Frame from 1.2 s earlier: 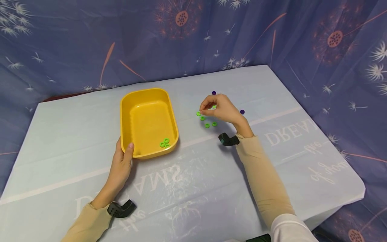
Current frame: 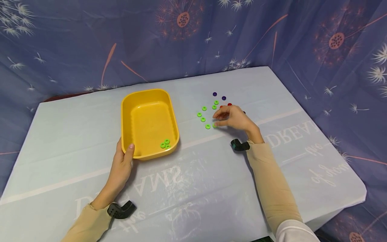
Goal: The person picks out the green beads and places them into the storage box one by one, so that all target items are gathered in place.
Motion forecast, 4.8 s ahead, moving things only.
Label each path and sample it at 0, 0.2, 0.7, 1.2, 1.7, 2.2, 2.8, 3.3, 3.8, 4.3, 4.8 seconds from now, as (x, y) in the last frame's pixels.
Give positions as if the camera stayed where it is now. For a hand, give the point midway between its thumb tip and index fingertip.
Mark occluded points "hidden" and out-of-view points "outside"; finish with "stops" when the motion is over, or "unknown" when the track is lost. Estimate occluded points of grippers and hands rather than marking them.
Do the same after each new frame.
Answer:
green ring bead: (215, 126) (215, 126) (215, 126) (215, 125) (215, 125) (213, 123) (200, 115) (178, 115) (164, 127) (162, 134) (164, 135)
right hand: (215, 122) (214, 125) (215, 126) (215, 126) (215, 126) (213, 125) (201, 117) (178, 117) (163, 129) (161, 136) (165, 135)

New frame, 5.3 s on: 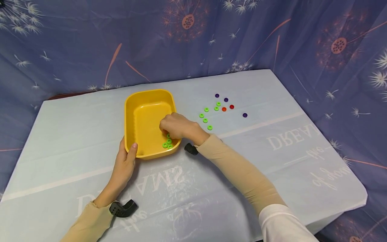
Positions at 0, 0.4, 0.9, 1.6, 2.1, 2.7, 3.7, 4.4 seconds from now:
right hand: (169, 134) (169, 135) (169, 135) (172, 120) (200, 110) (212, 117) (211, 128) (210, 129)

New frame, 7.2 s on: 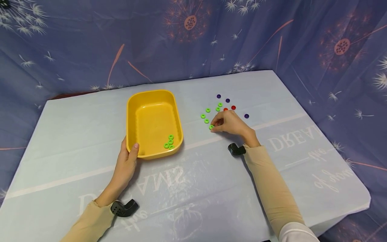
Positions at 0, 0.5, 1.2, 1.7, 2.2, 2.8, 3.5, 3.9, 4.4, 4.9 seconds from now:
green ring bead: (212, 127) (206, 120) (173, 119) (163, 126) (162, 131) (163, 132) stops
right hand: (212, 129) (206, 122) (173, 121) (163, 129) (165, 132) (164, 133) (165, 134) (160, 132) (172, 112) (201, 103)

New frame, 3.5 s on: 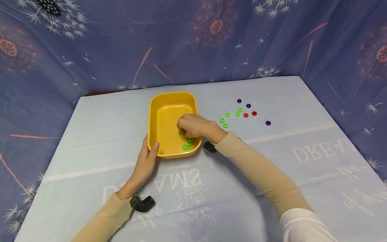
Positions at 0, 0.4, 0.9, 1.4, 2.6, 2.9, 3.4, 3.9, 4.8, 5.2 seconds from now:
right hand: (185, 135) (180, 133) (194, 115) (223, 107) (242, 105) (242, 105) stops

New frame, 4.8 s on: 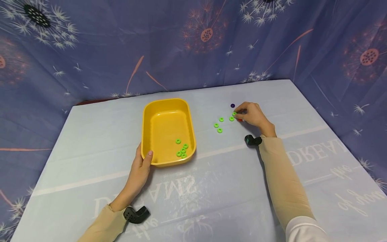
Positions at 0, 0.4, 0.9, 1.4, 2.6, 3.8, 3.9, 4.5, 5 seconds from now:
green ring bead: (234, 114) (234, 112) (228, 110) (208, 112) (181, 139) (184, 141) stops
right hand: (236, 113) (236, 112) (229, 110) (209, 113) (182, 140) (186, 140) (186, 140) (186, 140) (178, 135)

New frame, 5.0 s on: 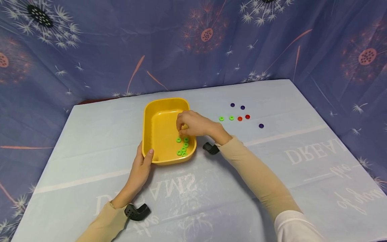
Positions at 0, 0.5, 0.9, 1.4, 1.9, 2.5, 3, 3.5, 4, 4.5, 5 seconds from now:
green ring bead: (231, 118) (231, 118) (231, 118) (231, 118) (231, 118) (231, 118) (231, 118) (232, 117) (231, 117) (230, 117) (219, 111)
right hand: (179, 134) (201, 111) (220, 107) (232, 106) (234, 110) (233, 115) (234, 117) (233, 118) (233, 118) (232, 117) (221, 112)

